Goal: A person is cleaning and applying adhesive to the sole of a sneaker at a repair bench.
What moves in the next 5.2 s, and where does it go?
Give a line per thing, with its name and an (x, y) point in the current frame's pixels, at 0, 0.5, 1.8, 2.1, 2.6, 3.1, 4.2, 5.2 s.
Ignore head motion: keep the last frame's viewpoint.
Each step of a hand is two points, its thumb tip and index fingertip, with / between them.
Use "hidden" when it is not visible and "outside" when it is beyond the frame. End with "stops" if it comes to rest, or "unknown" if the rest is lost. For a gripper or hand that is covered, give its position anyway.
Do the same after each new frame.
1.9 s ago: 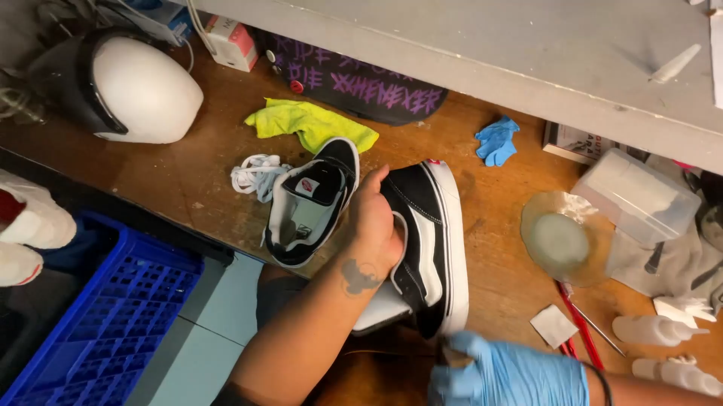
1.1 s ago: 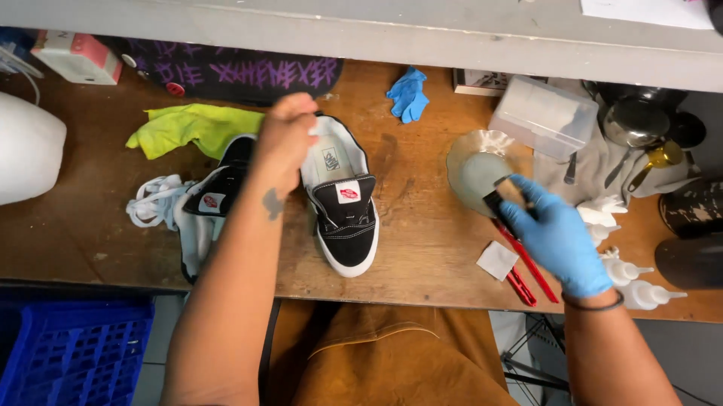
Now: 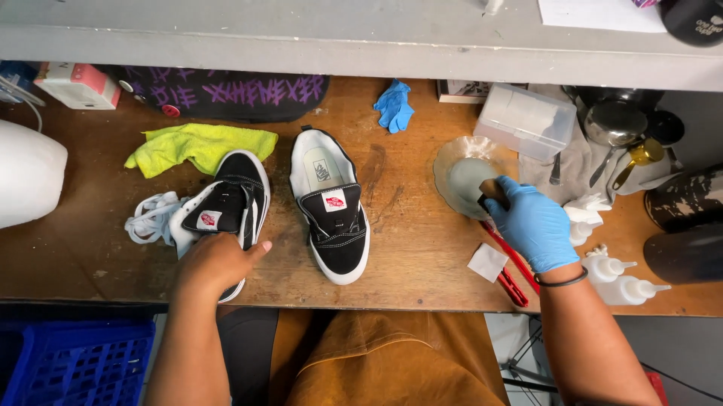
black and white sneaker: (226, 217) (232, 220) (398, 276) (429, 298) (428, 312) (398, 295) (375, 294) (384, 276)
wooden brush with black bristles: (493, 195) (490, 198) (547, 204) (527, 164) (482, 172) (476, 196) (437, 247) (437, 247)
thin metal pick: (526, 252) (526, 252) (526, 252) (526, 252) (526, 252) (526, 252) hidden (478, 297)
left hand: (265, 245)/(237, 260) (160, 266)/(203, 212) (517, 337)/(545, 306) (461, 352)/(494, 329) (368, 320)/(369, 295) (379, 213)/(399, 198) (353, 218)/(377, 206) (368, 241)/(388, 190)
right hand: (487, 205)/(498, 182) (506, 198)/(490, 183) (584, 202)/(549, 170) (569, 160)/(529, 123) (516, 149)/(465, 138) (497, 172)/(470, 175) (499, 255)/(500, 243) (483, 290)/(460, 280)

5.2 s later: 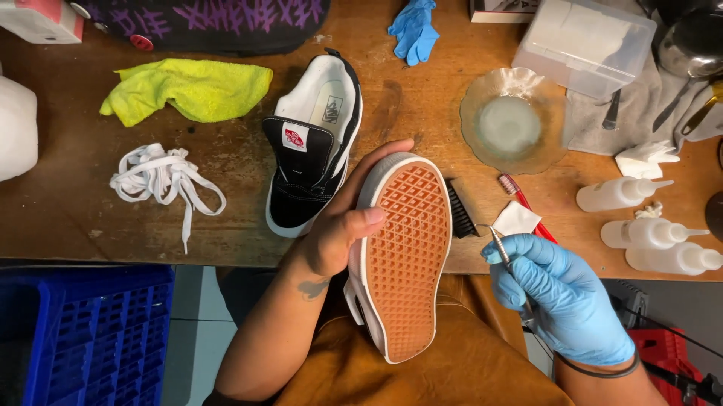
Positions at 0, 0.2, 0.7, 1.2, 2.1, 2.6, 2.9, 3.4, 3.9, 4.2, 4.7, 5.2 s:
black and white sneaker: (401, 257) (400, 263) (396, 284) (391, 288) (396, 293) (401, 297) (403, 300) (403, 290) (405, 284) (402, 287) (394, 293) (397, 294)
thin metal pick: (509, 271) (501, 270) (480, 302) (483, 282) (464, 261) (467, 262) (498, 282) (472, 274) (515, 284) (516, 302) (458, 290) (453, 289)
left hand: (381, 215)/(408, 145) (375, 221)/(406, 148) (360, 237)/(397, 163) (357, 244)/(395, 170) (368, 263)/(400, 179) (378, 272)/(409, 185) (374, 282)/(407, 188) (375, 293)/(404, 189) (373, 289)/(405, 194) stops
right hand: (519, 267)/(490, 252) (510, 266)/(481, 257) (457, 295)/(461, 290) (490, 324)/(476, 310) (473, 261)/(464, 246) (483, 283)/(472, 250) (507, 300)/(494, 275) (482, 292)/(469, 264) (509, 301)/(494, 272) (486, 312)/(471, 260) (456, 307)/(466, 275) (456, 307)/(461, 277)

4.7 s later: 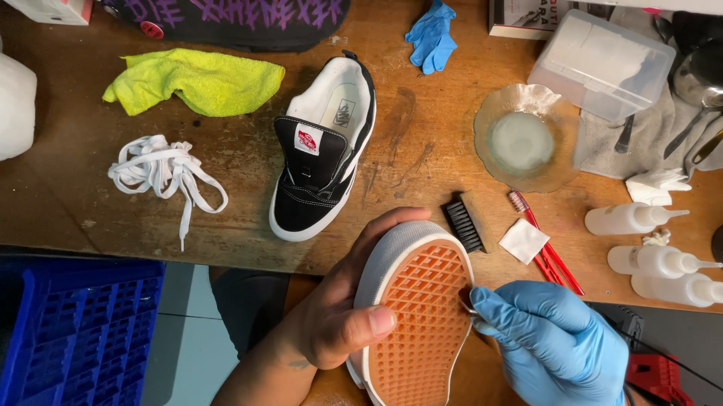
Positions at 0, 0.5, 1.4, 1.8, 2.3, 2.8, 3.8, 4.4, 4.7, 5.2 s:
black and white sneaker: (415, 316) (417, 318) (419, 322) (419, 322) (422, 322) (420, 325) stops
thin metal pick: (473, 312) (467, 310) (476, 301) (473, 291) (473, 291) (472, 294) (471, 291) (475, 288) (454, 293) (458, 292)
left hand: (388, 317)/(423, 213) (392, 314)/(427, 212) (393, 319)/(426, 213) (393, 316)/(427, 214) (398, 315)/(429, 215) (397, 320)/(429, 219) (403, 322)/(431, 221) (397, 325)/(429, 218) (400, 321)/(430, 216) (399, 302)/(432, 213)
right hand: (469, 329)/(483, 297) (467, 329)/(476, 299) (494, 302)/(477, 293) (504, 288)/(480, 279) (504, 294)/(481, 281) (496, 297)/(475, 280) (503, 290)/(478, 279) (487, 294)/(478, 277) (488, 296)/(455, 292) (476, 294)/(456, 281)

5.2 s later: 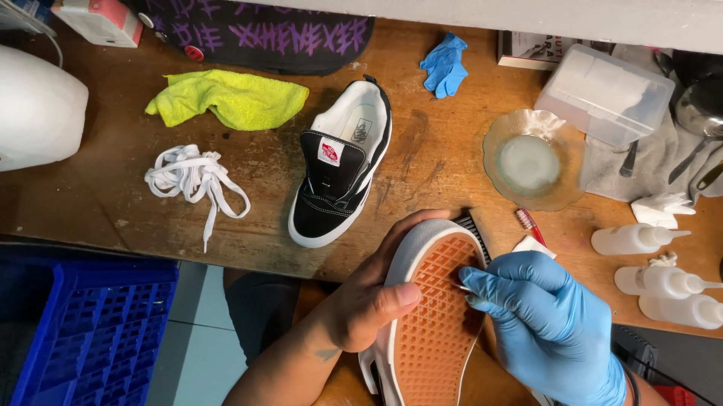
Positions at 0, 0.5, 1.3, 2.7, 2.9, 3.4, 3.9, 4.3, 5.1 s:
black and white sneaker: (432, 316) (432, 316) (431, 321) (422, 298) (420, 301) (421, 310) (413, 315) stops
thin metal pick: (465, 289) (449, 291) (452, 286) (618, 313) (613, 328) (527, 304) (448, 294) stops
left hand: (412, 288)/(443, 214) (415, 283)/(448, 217) (412, 280)/(445, 214) (389, 249)/(420, 195) (387, 250)/(415, 196) (397, 265)/(428, 206) (390, 275)/(422, 211) stops
right hand: (482, 291)/(464, 279) (483, 291)/(452, 287) (468, 294)/(454, 280) (571, 322)/(573, 293) (591, 326)/(560, 289) (533, 318)/(520, 282) (468, 303)/(462, 289) (476, 300)/(456, 290) (469, 298)/(455, 286)

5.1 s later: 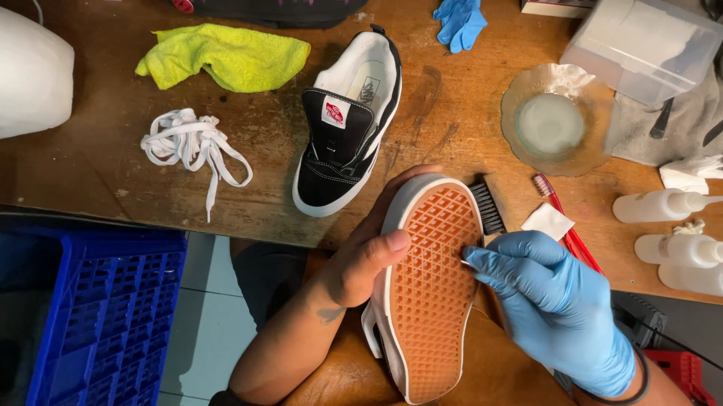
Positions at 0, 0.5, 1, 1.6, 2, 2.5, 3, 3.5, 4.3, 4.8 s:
black and white sneaker: (429, 286) (432, 286) (399, 263) (410, 261) (433, 248) (444, 246) (456, 238) (474, 267) (463, 288) (461, 288)
thin metal pick: (468, 264) (446, 271) (461, 241) (458, 200) (526, 230) stops
small plastic squeeze bottle: (691, 279) (691, 279) (691, 279) (691, 279) (691, 279) (613, 258) (616, 213) stops
small plastic squeeze bottle: (678, 250) (678, 250) (678, 250) (678, 250) (678, 250) (678, 250) (678, 250) (681, 250) (562, 235) (558, 234)
left hand: (404, 241)/(437, 170) (408, 231)/(440, 170) (358, 184)/(389, 163) (368, 180)/(418, 153) (400, 167)/(446, 149) (420, 162)/(458, 138) (431, 168)/(475, 149) (467, 173)/(507, 152) (455, 201)/(492, 168) (453, 200)/(491, 169)
right hand: (487, 269)/(473, 257) (487, 273)/(452, 262) (470, 252)/(468, 236) (449, 228)/(447, 213) outside (607, 260)/(663, 245) (632, 254)/(657, 252) (671, 256)/(714, 253) (573, 245)/(579, 212) (573, 247)/(573, 206)

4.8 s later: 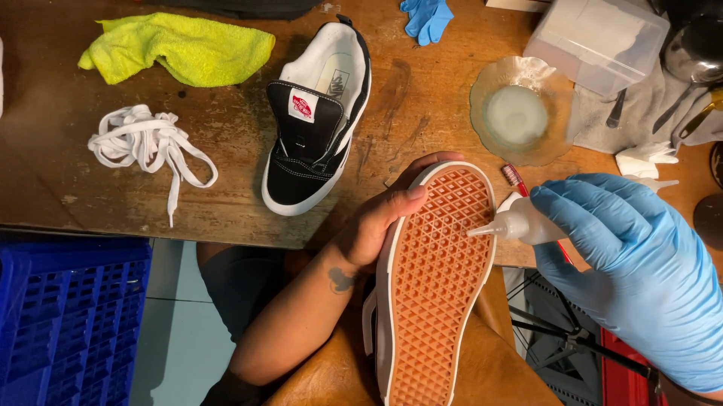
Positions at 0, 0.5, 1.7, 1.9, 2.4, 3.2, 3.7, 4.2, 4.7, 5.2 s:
black and white sneaker: (434, 282) (435, 282) (433, 264) (437, 259) (448, 247) (455, 245) (452, 247) stops
small plastic squeeze bottle: (524, 223) (510, 218) (641, 226) (626, 221) stops
small used cotton wad: hidden hidden hidden hidden (655, 216) (664, 220) (669, 231) (658, 238) (664, 237) (671, 237)
left hand: (422, 194)/(459, 162) (423, 191)/(462, 160) (410, 180)/(453, 158) (408, 176)/(448, 156) (422, 172)/(459, 155) (428, 178)/(467, 155) (424, 175)/(464, 155) (422, 177)/(464, 157) (419, 178)/(461, 158) (417, 180)/(459, 159)
right hand: (538, 235)/(537, 195) (542, 235)/(529, 189) (634, 232)/(670, 216) (618, 239)/(662, 209) (653, 229)/(651, 226) (674, 235)/(667, 229) (679, 245)/(678, 228) (661, 250)/(653, 241) (670, 252)/(661, 240) (679, 240)/(674, 249)

